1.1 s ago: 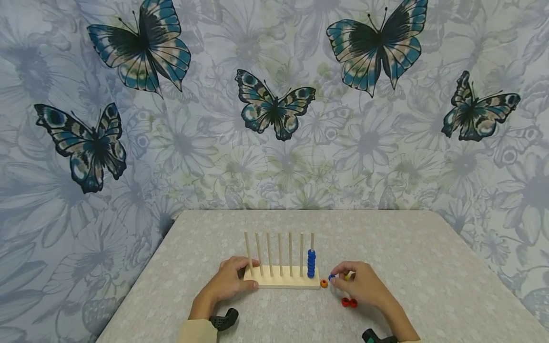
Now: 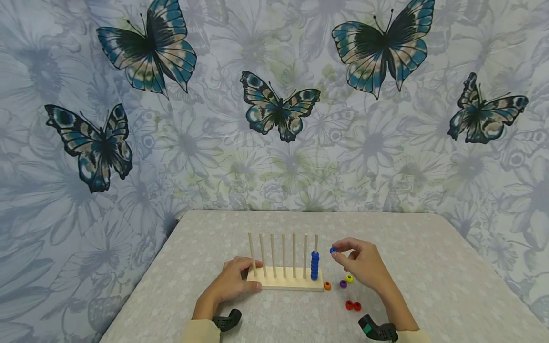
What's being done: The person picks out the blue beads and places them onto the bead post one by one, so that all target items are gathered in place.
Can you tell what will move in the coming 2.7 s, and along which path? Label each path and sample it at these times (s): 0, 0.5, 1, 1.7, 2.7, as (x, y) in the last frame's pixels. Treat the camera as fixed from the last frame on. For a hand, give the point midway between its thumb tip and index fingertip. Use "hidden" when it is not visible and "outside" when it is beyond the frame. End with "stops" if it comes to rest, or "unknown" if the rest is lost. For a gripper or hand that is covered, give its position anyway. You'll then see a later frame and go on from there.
blue bead: (333, 251) (331, 236) (332, 229) (322, 228) (316, 233)
right hand: (325, 251) (323, 237) (324, 229) (315, 230) (308, 235)

